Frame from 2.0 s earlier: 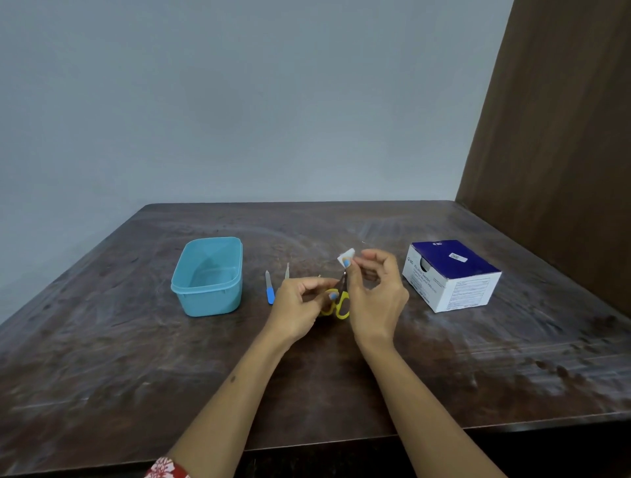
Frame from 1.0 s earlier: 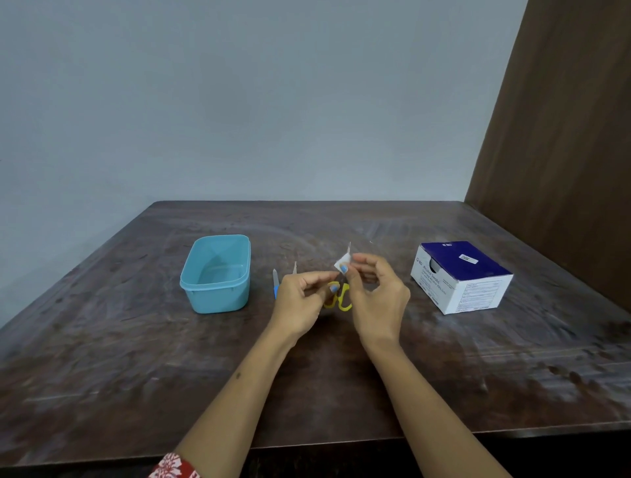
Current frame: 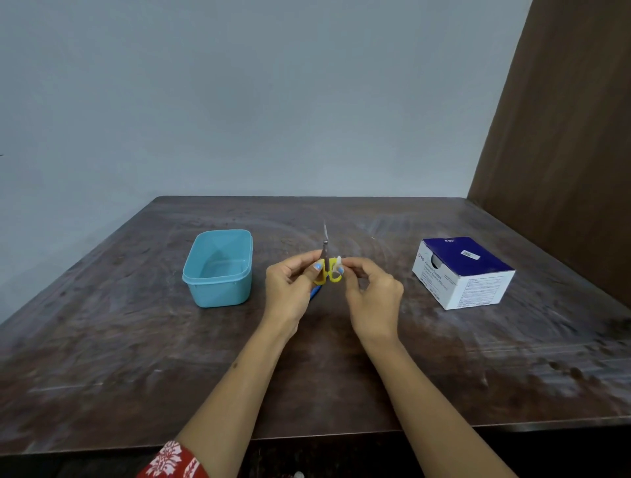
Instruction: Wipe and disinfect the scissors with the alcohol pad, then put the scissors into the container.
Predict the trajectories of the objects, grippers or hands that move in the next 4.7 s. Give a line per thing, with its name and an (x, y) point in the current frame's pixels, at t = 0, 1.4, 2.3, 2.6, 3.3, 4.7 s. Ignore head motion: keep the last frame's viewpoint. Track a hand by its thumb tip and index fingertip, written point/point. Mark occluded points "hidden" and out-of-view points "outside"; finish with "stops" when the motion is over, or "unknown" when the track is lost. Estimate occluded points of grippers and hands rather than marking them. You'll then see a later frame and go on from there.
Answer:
white alcohol pad: (338, 262) (325, 275) (325, 276) (325, 277) hidden (328, 273)
left hand: (319, 266)/(320, 251) (320, 272)/(322, 256) (321, 264)/(327, 259) (319, 269)/(324, 258) (328, 271)/(329, 254) (320, 284)/(322, 264)
right hand: (345, 270)/(339, 261) (330, 280)/(327, 275) (325, 282)/(320, 276) (329, 280)/(331, 281) (332, 279)/(333, 276) (335, 275)/(330, 273)

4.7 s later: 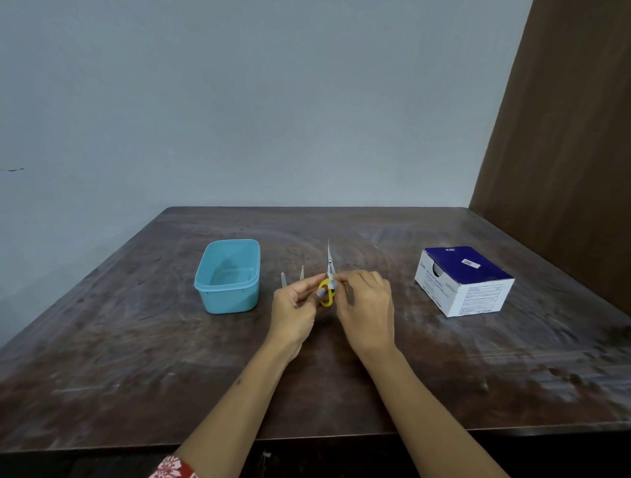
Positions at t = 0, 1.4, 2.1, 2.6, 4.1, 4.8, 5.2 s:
small yellow-handled scissors: (329, 277) (326, 272) (319, 266) (331, 275) (321, 269) (337, 267) (328, 257)
white alcohol pad: (332, 281) (337, 275) (333, 283) (329, 272) (315, 292) (329, 289) (339, 281)
left hand: (325, 291)/(327, 273) (319, 287)/(321, 267) (316, 281)/(316, 264) (327, 289)/(332, 273) (311, 279)/(311, 265) (295, 264)/(325, 268) (312, 281)/(314, 269)
right hand: (340, 283)/(335, 281) (343, 280)/(336, 274) (333, 291)/(334, 288) (342, 278)/(334, 273) (324, 285)/(320, 287) (320, 287)/(325, 283) (335, 283)/(332, 277)

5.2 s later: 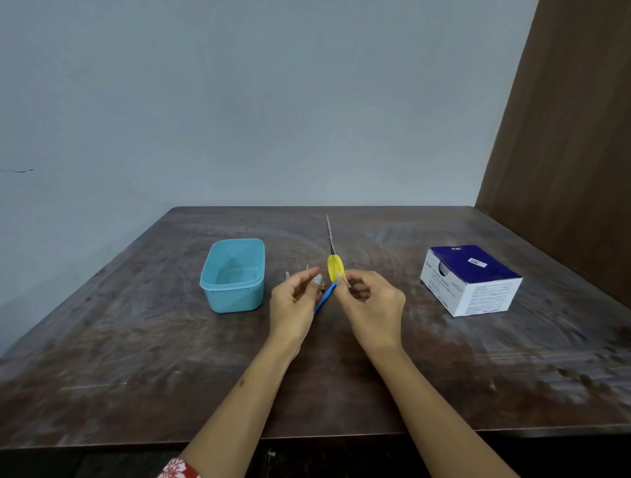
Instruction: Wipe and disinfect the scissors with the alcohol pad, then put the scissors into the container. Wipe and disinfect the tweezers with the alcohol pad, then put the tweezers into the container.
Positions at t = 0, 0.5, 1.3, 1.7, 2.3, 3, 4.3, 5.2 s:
small yellow-handled scissors: (333, 256) (325, 260) (276, 230) (243, 265) (252, 278) stops
white alcohol pad: (344, 280) (354, 266) (344, 280) (344, 282) (344, 281) (362, 277) (339, 266) (347, 260)
slim blue tweezers tool with metal tip: (325, 298) (325, 298) (325, 298) (325, 298) (325, 298) (334, 284) (342, 259) (347, 264)
left hand: (317, 280)/(319, 268) (317, 279)/(318, 272) (265, 247)/(267, 243) (226, 259)/(229, 265) (242, 274)/(225, 267) (314, 305)/(321, 298) (345, 287)/(347, 272) (350, 290)/(353, 277)
right hand: (340, 282)/(337, 276) (356, 270)/(354, 263) (350, 283)/(345, 279) (349, 285)/(343, 282) (347, 289)/(343, 281) (365, 274)/(363, 269) (342, 268)/(341, 262) (347, 263)/(346, 261)

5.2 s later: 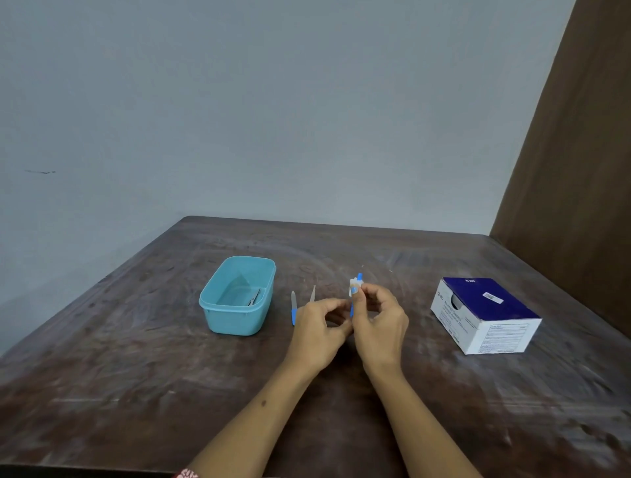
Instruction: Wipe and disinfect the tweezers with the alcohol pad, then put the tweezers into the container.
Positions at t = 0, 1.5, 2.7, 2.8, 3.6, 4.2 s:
white alcohol pad: (355, 286) (362, 282) (335, 302) (335, 307) hidden hidden
slim blue tweezers tool with metal tip: (356, 293) (362, 289) (329, 289) stops
left hand: (357, 317)/(360, 304) (350, 312)/(357, 297) (326, 282)/(324, 273) (323, 279)/(322, 271) stops
right hand: (356, 289)/(354, 287) (363, 285)/(362, 284) (332, 309)/(332, 306) (333, 312)/(333, 309) (331, 303)/(330, 298) (333, 312)/(333, 306)

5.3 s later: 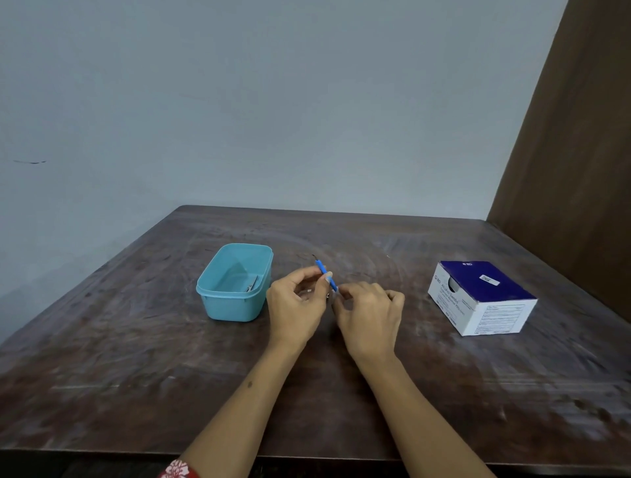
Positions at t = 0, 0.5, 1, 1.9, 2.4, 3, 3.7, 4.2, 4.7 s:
white alcohol pad: hidden hidden hidden (334, 293) hidden hidden hidden (334, 284) (346, 275)
right hand: (335, 300)/(338, 300) (336, 296)/(334, 293) (331, 298)/(331, 295) (334, 295)/(333, 296) (330, 294)/(331, 291) (337, 302)/(335, 301) (330, 297)/(329, 291) (332, 294)/(331, 300) (348, 279)/(349, 267)

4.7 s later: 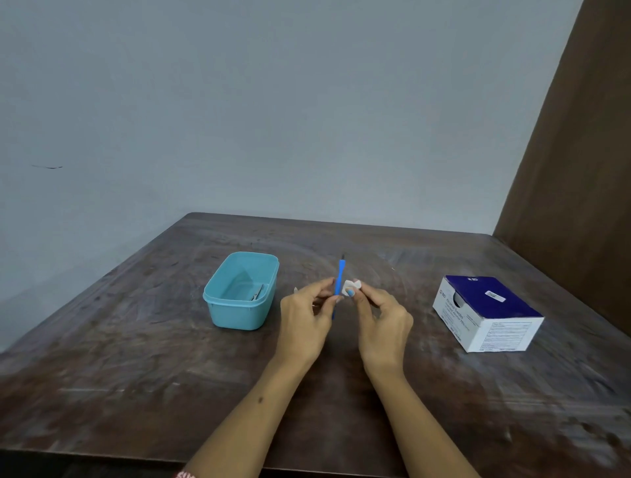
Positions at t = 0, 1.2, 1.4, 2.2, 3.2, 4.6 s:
white alcohol pad: (351, 287) (349, 285) (361, 281) (367, 277) (363, 278) (372, 285)
slim blue tweezers tool with metal tip: (338, 283) (350, 291) (355, 297) (355, 295) (353, 295) (252, 246)
left hand: (337, 295)/(340, 276) (343, 313)/(338, 289) (347, 315)/(349, 300) (338, 309)/(351, 294) (338, 309)/(349, 294) (243, 258)/(245, 255)
right hand: (353, 290)/(354, 279) (349, 291)/(349, 286) (361, 285)/(362, 282) (367, 283)/(368, 276) (364, 284)/(365, 278) (379, 287)/(376, 284)

